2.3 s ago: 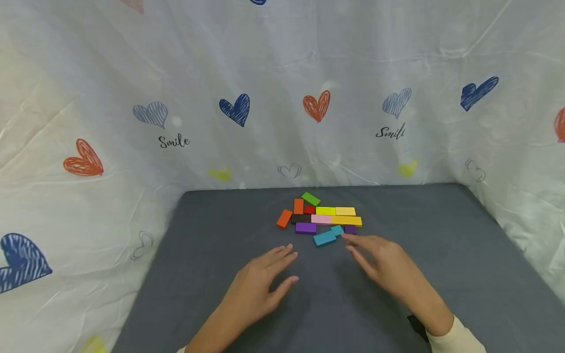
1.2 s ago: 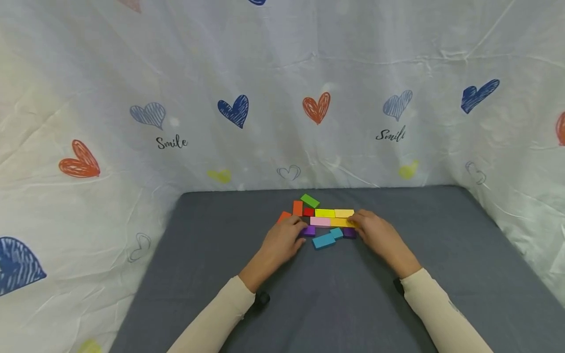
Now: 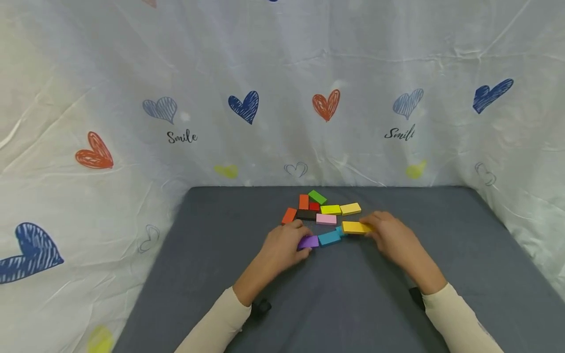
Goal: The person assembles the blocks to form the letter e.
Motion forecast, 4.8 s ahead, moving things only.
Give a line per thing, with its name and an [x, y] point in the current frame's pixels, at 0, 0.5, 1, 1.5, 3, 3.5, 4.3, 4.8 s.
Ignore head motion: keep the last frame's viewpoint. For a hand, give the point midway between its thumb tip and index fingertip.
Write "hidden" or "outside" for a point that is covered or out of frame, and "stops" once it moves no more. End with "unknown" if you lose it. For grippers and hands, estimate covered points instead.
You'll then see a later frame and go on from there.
purple rectangular block: [308, 242] [307, 270] [308, 279] [310, 278] [317, 281] [309, 277] stops
long golden yellow block: [357, 227] [348, 260] [341, 278] stops
left hand: [309, 243] [308, 272] [310, 282] [312, 282] [325, 283] [324, 298] [334, 300] [337, 297]
right hand: [363, 229] [354, 261] [346, 281] [344, 283] stops

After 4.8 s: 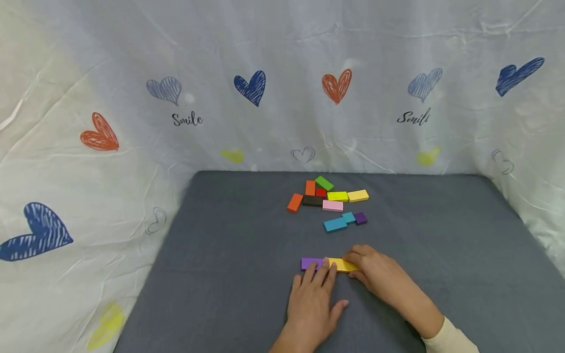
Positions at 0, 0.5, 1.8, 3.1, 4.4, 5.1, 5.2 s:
pale yellow block: [358, 195] [358, 195] [358, 195] [357, 195] [355, 230] [354, 239] [354, 240]
right hand: [345, 270] [346, 270] [366, 193] [359, 195] [358, 236] [356, 247] [357, 248]

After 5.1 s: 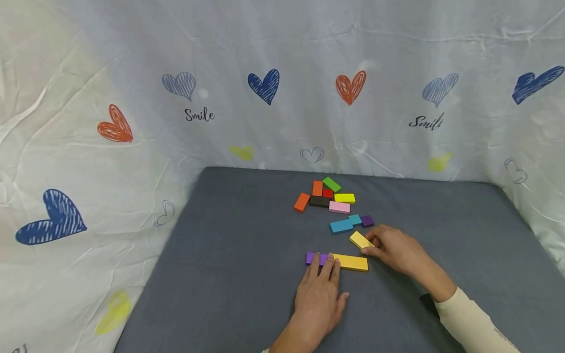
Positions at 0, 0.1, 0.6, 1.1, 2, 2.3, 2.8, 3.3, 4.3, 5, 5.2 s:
right hand: [363, 250] [363, 251] [364, 254] [362, 254] [362, 253] [361, 252] [363, 238] [350, 222] [341, 225] [336, 230] [336, 234]

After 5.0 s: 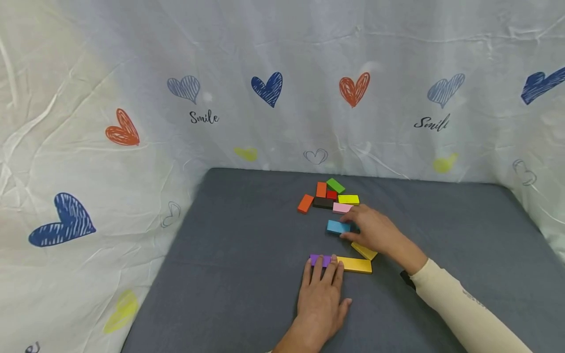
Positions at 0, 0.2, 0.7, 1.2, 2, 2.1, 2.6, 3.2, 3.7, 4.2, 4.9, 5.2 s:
right hand: [340, 232] [339, 236] [340, 240] [341, 240] [342, 241] [343, 242] [343, 242] [344, 241] [344, 241] [346, 227] [345, 213] [346, 212]

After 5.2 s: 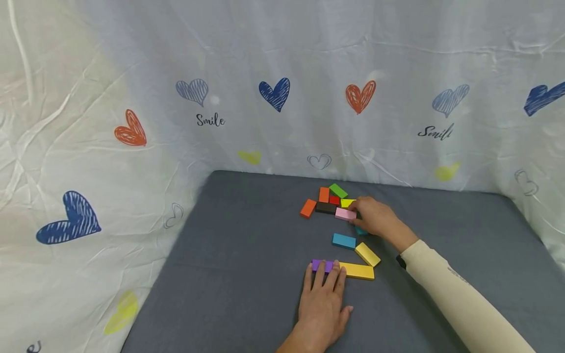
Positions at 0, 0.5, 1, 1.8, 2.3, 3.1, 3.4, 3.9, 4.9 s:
pink block: [346, 214] [342, 216] [328, 224] [320, 235] stops
right hand: [348, 218] [345, 219] [330, 227] [323, 238] [323, 240] [324, 241] [324, 241] [324, 240] [351, 205]

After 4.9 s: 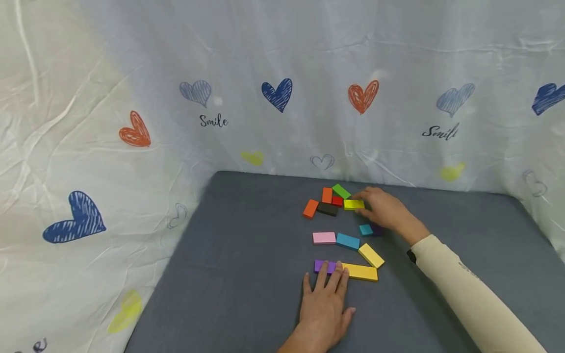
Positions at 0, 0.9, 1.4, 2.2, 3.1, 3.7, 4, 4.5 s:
bright lemon yellow block: [354, 204] [355, 206] [345, 199] [312, 228] [301, 246] stops
right hand: [354, 206] [358, 206] [348, 199] [315, 229] [302, 245] stops

